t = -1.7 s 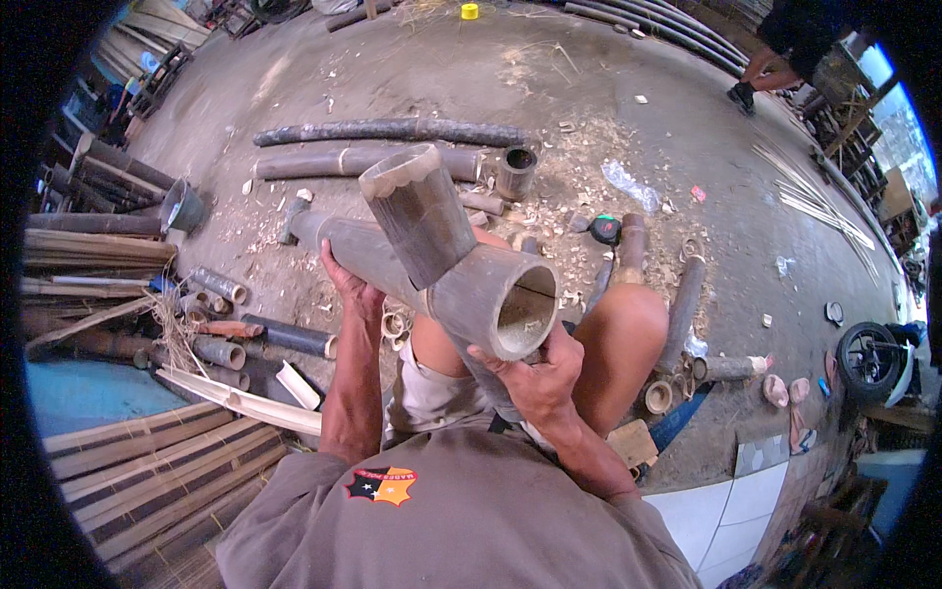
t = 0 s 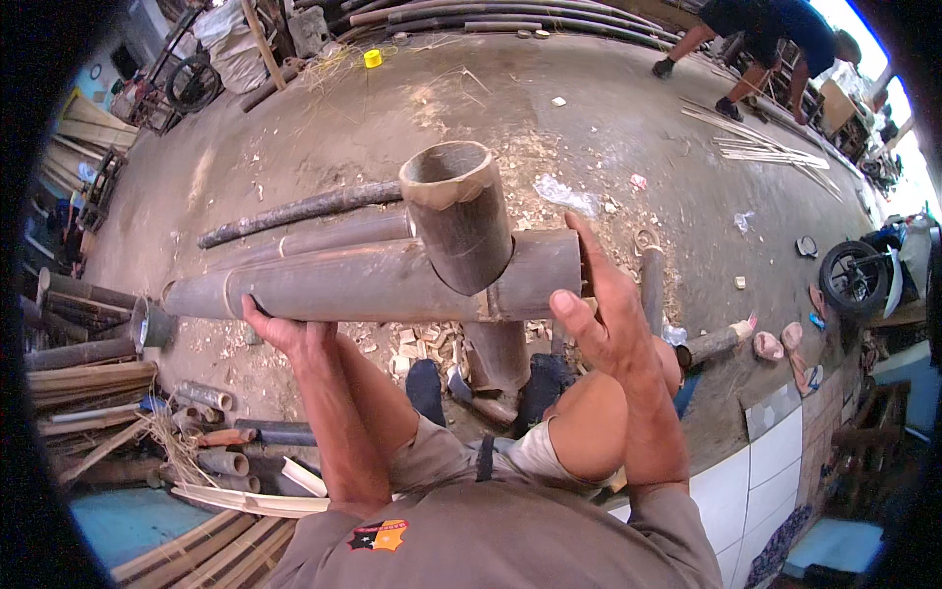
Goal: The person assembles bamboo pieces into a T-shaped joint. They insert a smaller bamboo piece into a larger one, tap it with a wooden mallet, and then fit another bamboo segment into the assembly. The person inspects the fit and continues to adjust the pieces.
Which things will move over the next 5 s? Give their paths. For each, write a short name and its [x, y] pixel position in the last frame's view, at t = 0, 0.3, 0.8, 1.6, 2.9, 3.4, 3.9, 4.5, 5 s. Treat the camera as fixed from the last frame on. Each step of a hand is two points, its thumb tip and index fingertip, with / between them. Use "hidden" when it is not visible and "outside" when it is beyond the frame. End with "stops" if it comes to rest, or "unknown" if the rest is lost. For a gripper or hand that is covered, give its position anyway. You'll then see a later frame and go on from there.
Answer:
shorter bamboo tube with a whittled end: [478, 280] [482, 270] [486, 276] [491, 283] [491, 284] [498, 295] stops
right hand: [550, 298]/[575, 217] [561, 277]/[577, 213] [571, 279]/[581, 219] [574, 287]/[583, 229] [576, 283]/[585, 226] [578, 261]/[586, 226] [579, 262]/[587, 232] stops

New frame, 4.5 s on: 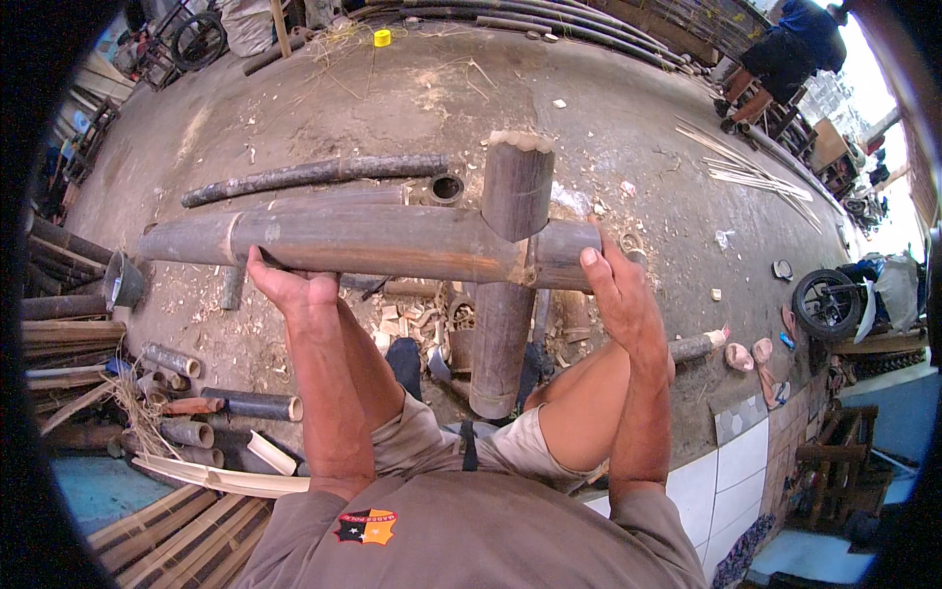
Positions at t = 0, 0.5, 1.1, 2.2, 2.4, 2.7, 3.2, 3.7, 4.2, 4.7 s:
long thick bamboo tube with a cross hole: [372, 241] [368, 244] [368, 240] [356, 196] [373, 213] [392, 311] [379, 309] [376, 292] [365, 293] [362, 294]
shorter bamboo tube with a whittled end: [508, 278] [507, 276] [491, 272] [486, 193] [506, 208] [509, 324] [495, 320] [497, 274] [464, 263] [456, 257]
left hand: [254, 245]/[276, 218] [250, 250]/[274, 219] [245, 244]/[272, 224] [243, 238]/[273, 214] [270, 238]/[301, 217] [347, 293]/[354, 304] [408, 301]/[364, 286] [466, 305]/[470, 254] [441, 300]/[441, 256] [438, 304]/[436, 265]
right hand: [589, 251]/[595, 224] [586, 253]/[596, 225] [564, 251]/[578, 221] [554, 247]/[593, 190] [516, 309]/[554, 237] [504, 386]/[540, 334] [507, 316]/[497, 302] [529, 256]/[541, 242] [505, 243]/[505, 243] [494, 248]/[496, 251]

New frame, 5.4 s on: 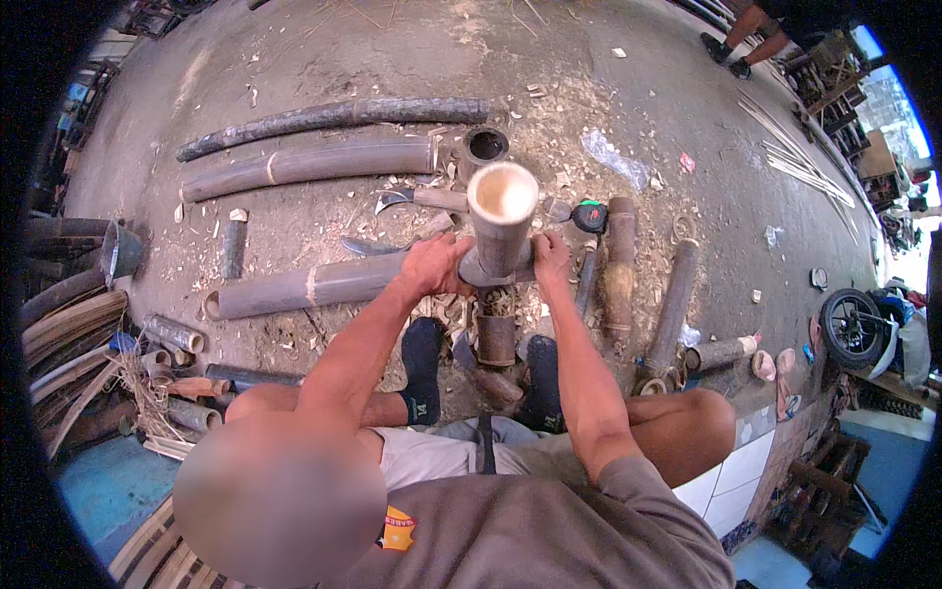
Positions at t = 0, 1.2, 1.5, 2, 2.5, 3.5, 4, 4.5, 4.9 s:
long thick bamboo tube with a cross hole: [375, 275] [357, 275] [382, 303] stops
shorter bamboo tube with a whittled end: [499, 236] [486, 237] [508, 225] [492, 212] [483, 225] [470, 246] [471, 249] [468, 255] [452, 257]
left hand: [465, 295]/[469, 245] [441, 280]/[445, 241] [487, 256]/[481, 223] [444, 187]/[469, 167] [438, 206]/[459, 189] [413, 219]/[430, 200] [406, 236]/[433, 211] [394, 252]/[423, 221] [378, 254]/[418, 218]
right hand: [541, 235]/[539, 238] [446, 267]/[529, 184] [472, 210]/[529, 162] [493, 214]/[530, 169] [500, 217]/[500, 197] [484, 237]/[489, 209] [487, 241]/[481, 218] [494, 250]/[480, 231] [467, 255]/[462, 229]

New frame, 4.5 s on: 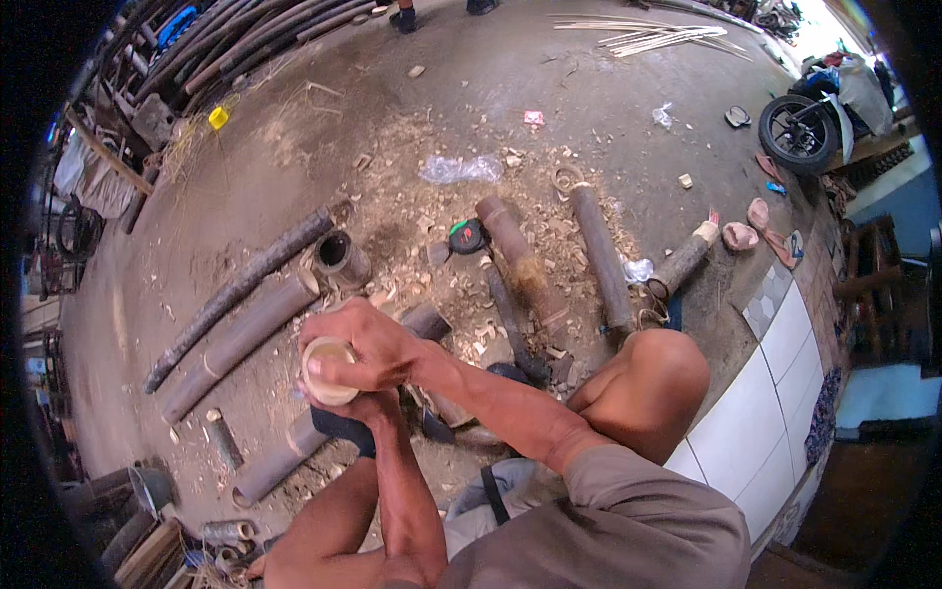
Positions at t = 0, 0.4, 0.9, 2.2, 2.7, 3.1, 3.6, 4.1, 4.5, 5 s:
shorter bamboo tube with a whittled end: [341, 370] [325, 381] [336, 356] [327, 357] [326, 365] [288, 385] [717, 278] [666, 365] [659, 306] [642, 299]
left hand: [301, 398]/[313, 357] [286, 409]/[301, 360] [295, 376]/[308, 335] [282, 373]/[301, 330] [261, 408]/[274, 346] [223, 479]/[214, 336] [170, 440]/[213, 346] [179, 420]/[215, 347] [180, 427]/[213, 372] [218, 561]/[224, 506]
right hand: [319, 371]/[315, 356] [299, 390]/[301, 365] [305, 345]/[311, 343] [298, 341]/[304, 343] [298, 352]/[300, 356] [250, 478]/[252, 426] [830, 282]/[812, 259] [690, 361]/[679, 360] [706, 358]/[694, 353] [532, 429]/[539, 400]

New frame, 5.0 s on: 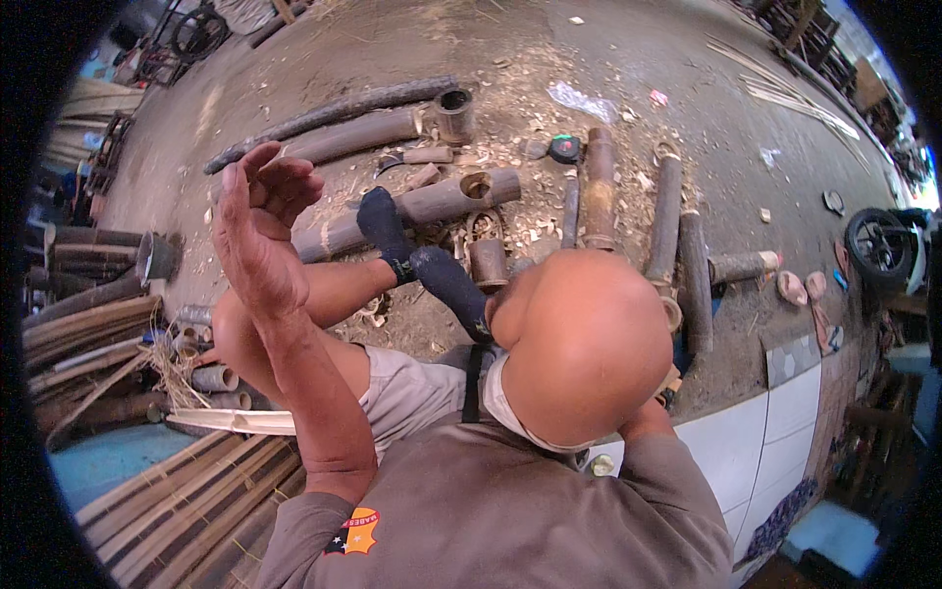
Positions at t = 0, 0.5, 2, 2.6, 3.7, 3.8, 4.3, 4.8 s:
long thick bamboo tube with a cross hole: [368, 225] [368, 225] [401, 235] [400, 240] [404, 254] [409, 248] [404, 219] [365, 212]
short notched brown bamboo offcut: [487, 259] [487, 259] [505, 213] [509, 226] [502, 215] [507, 222] stops
left hand: [226, 173]/[274, 147] [281, 161]/[320, 144] [449, 224]/[454, 178] [450, 228]/[447, 185] [446, 233]/[438, 195] [448, 233]/[437, 194] [497, 198]/[471, 180] [315, 263]/[280, 204]
right hand: [546, 318]/[565, 295] [578, 347]/[589, 321] [499, 243]/[532, 215] [579, 316]/[595, 300] [488, 240]/[500, 243] [515, 267]/[526, 271] [607, 252]/[615, 249] [589, 294]/[597, 278]

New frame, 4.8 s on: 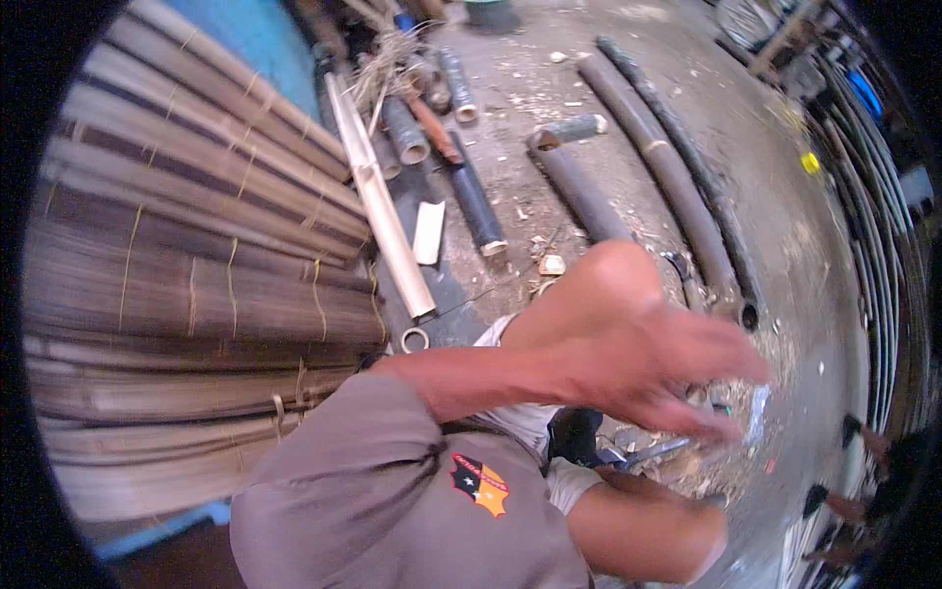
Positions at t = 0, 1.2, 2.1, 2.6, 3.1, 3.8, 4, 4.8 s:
long thick bamboo tube with a cross hole: [603, 228] [603, 228] [603, 228] [603, 228] [603, 228] [618, 278] [622, 286] [664, 325]
hand saw with a black and yellow handle: [571, 564] [571, 564] [571, 564] [578, 562] [572, 559] outside [677, 538] [697, 458]
flat rectangular wooden block: [560, 550] [560, 550] [560, 550] [560, 550] [544, 535] [591, 544] stops
left hand: [714, 434]/[752, 372] [742, 357]/[751, 343] [741, 406]/[756, 374] [737, 389]/[754, 361] [708, 401]/[729, 378] [667, 397]/[703, 382] [672, 404]/[704, 387] [698, 406]/[699, 389]
right hand: [609, 479]/[623, 479] [431, 542]/[426, 556] [441, 535]/[426, 550] [516, 558]/[513, 564] [524, 558]/[515, 562] outside [618, 558]/[626, 561] [632, 485]/[658, 490]

